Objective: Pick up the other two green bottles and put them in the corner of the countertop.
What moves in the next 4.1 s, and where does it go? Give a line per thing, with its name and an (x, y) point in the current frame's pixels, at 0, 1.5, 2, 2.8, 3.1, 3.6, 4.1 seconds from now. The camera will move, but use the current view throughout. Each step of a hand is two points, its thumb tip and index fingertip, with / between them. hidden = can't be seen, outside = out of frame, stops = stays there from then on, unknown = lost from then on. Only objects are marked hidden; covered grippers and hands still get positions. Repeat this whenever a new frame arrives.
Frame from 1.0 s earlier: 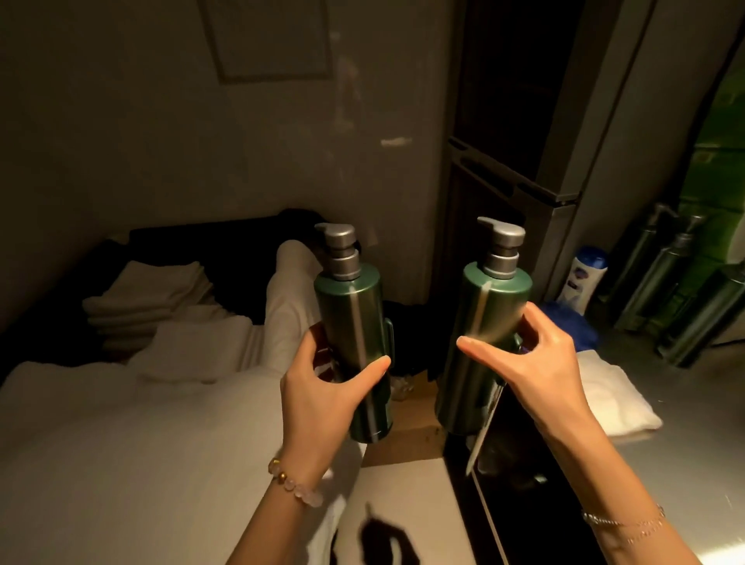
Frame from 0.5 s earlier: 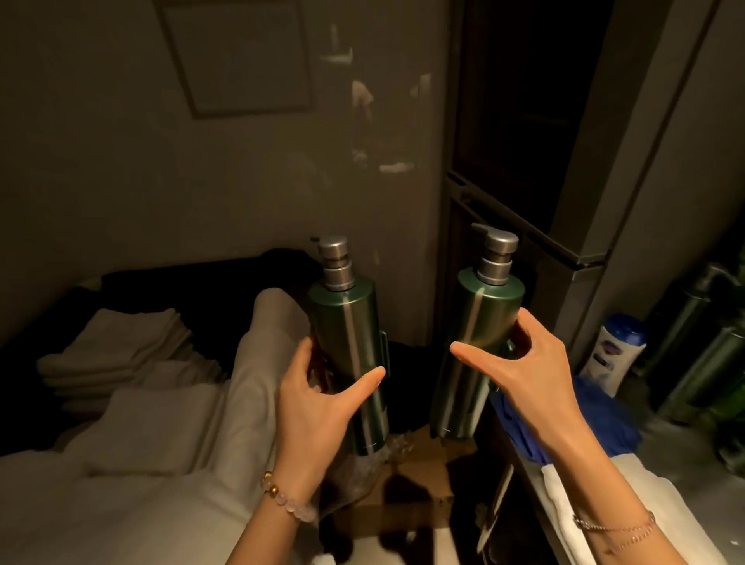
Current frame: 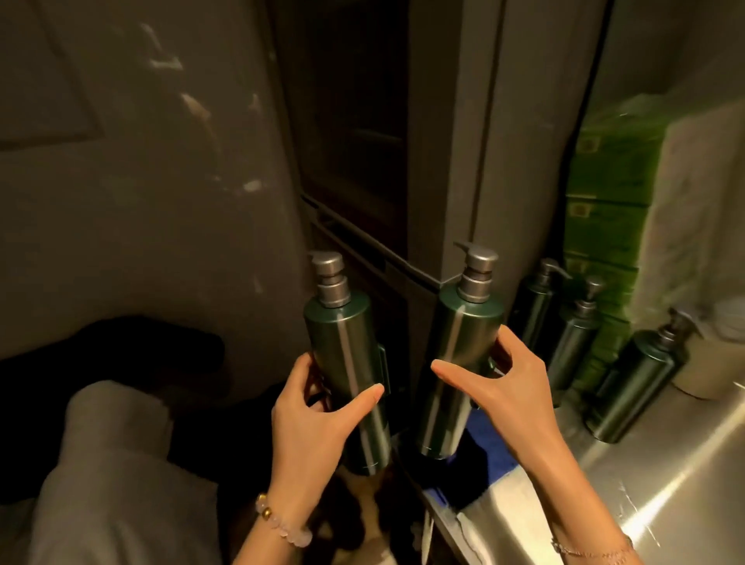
green pump bottle: (349, 365) (524, 345) (530, 355) (553, 362) (548, 364) (547, 373) (549, 371)
green pump bottle: (459, 355) (640, 401) (619, 405) (617, 409) (616, 411) (617, 415) (617, 421)
left hand: (384, 392)/(351, 350) (538, 378)/(528, 331) (540, 387)/(528, 343) (569, 395)/(553, 355) (565, 395)/(549, 355) (562, 404)/(547, 356) (549, 394)/(538, 354)
right hand: (432, 372)/(450, 335) (602, 394)/(656, 384) (585, 403)/(632, 386) (580, 415)/(630, 388) (579, 416)/(632, 389) (579, 412)/(639, 395) (593, 427)/(640, 410)

